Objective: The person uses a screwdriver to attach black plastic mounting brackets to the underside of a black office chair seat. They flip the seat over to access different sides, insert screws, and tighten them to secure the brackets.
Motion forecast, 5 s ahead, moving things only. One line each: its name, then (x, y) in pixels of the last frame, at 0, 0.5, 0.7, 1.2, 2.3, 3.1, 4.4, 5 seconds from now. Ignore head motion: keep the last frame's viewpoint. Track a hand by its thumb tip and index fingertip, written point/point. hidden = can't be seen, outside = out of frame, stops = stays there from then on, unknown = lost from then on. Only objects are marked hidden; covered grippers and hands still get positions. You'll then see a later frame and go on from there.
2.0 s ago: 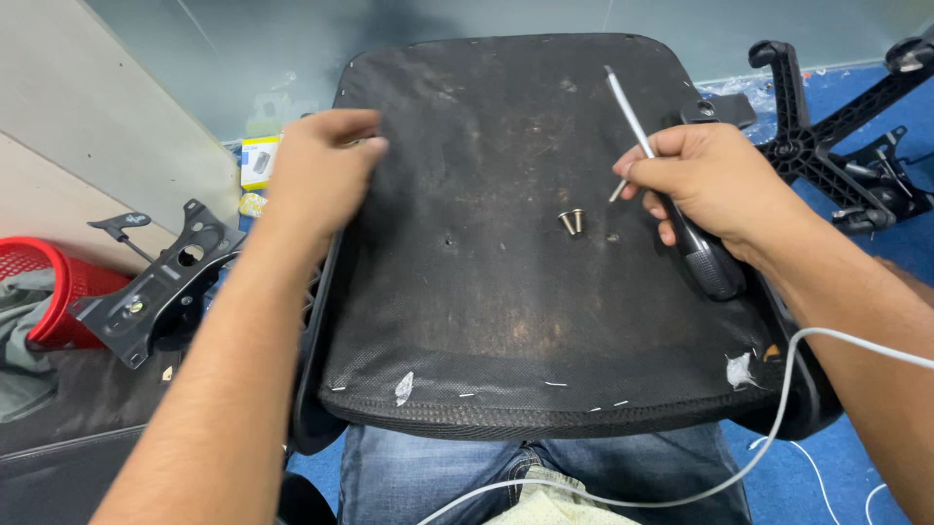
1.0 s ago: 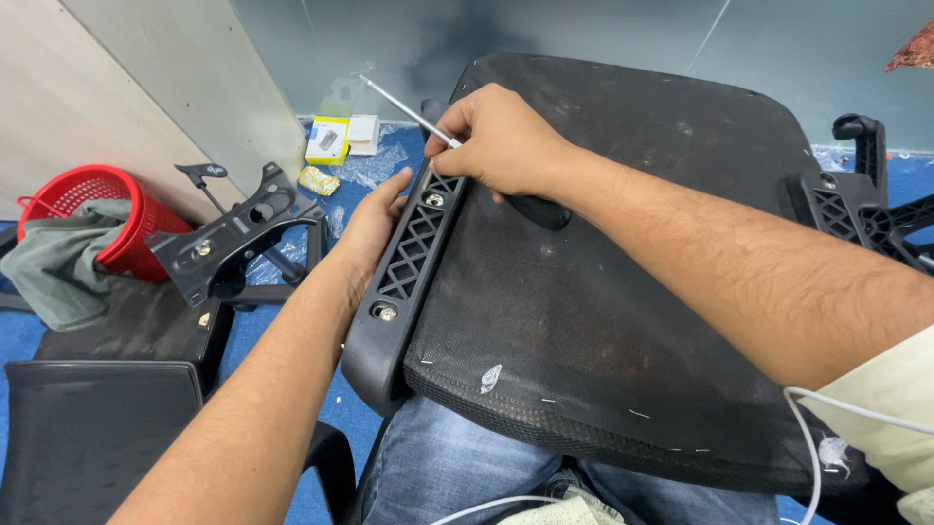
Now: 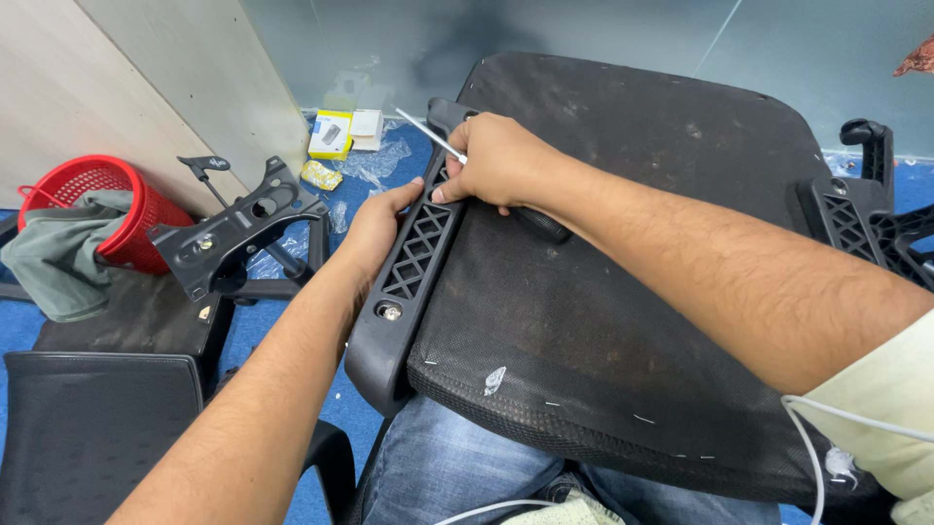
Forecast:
black-handled screwdriver: (485, 174) (520, 174) (553, 170) (502, 69) (469, 88) (471, 86) (439, 94) (454, 92)
left hand: (417, 182)/(436, 207) (439, 168)/(405, 94) (484, 157)/(494, 131) (484, 128)/(498, 120) (437, 198)/(431, 191) (426, 197)/(427, 188) (450, 153)/(462, 141) (457, 156)/(460, 151)
right hand: (438, 197)/(465, 185) (464, 188)/(480, 187) (516, 188)/(510, 177) outside outside (469, 7)/outside (416, 28)/outside (451, 19)/outside

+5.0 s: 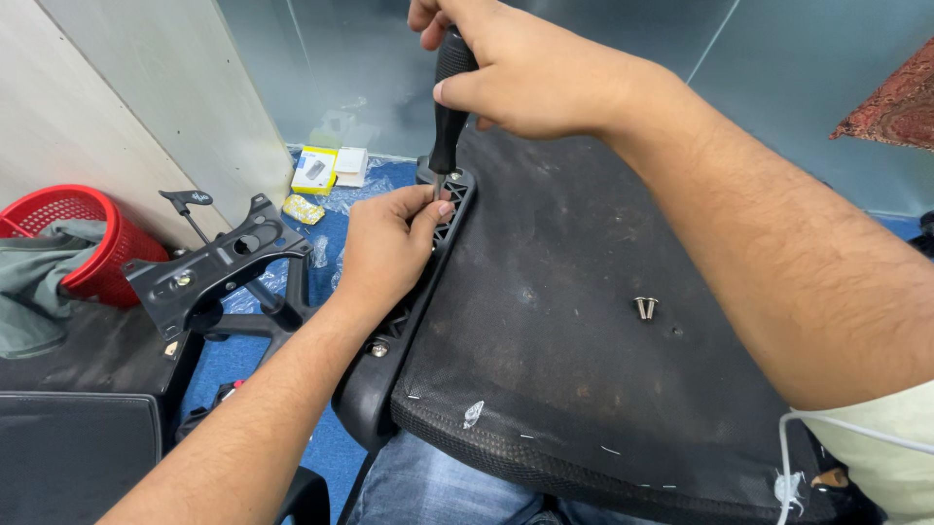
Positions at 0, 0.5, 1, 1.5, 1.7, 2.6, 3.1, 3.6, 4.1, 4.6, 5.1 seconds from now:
right hand: (444, 91)/(427, 35) (420, 81)/(407, 29) (440, 90)/(436, 47) (409, 90)/(433, 55) (410, 88)/(389, 27) (382, 76)/(413, 57) (396, 90)/(432, 67) (406, 88)/(429, 69) (416, 95)/(417, 55) (424, 84)/(415, 42) (413, 90)/(414, 54)

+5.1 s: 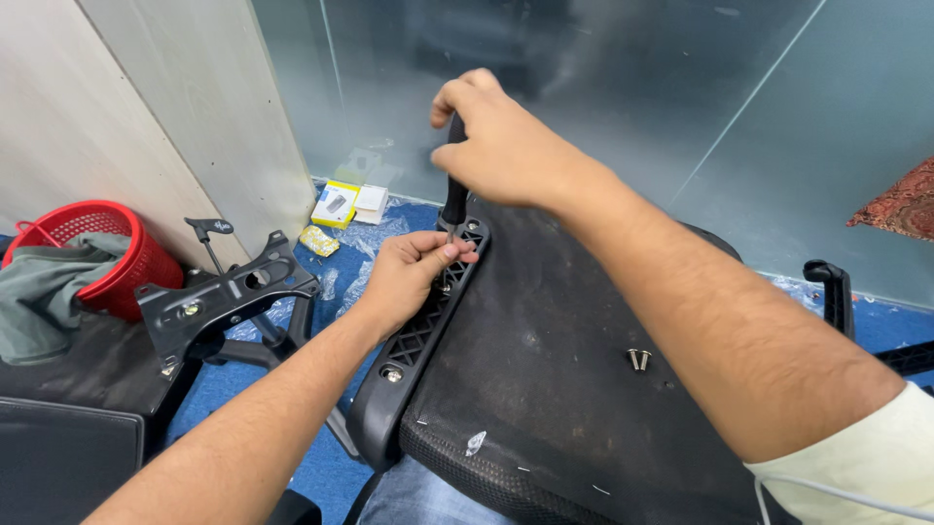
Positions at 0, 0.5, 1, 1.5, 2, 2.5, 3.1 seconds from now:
right hand: (437, 150)/(441, 121) (438, 152)/(447, 122) (452, 143)/(487, 136) (458, 156)/(495, 141) (451, 152)/(484, 145) (432, 152)/(460, 132) (438, 145)/(467, 141)

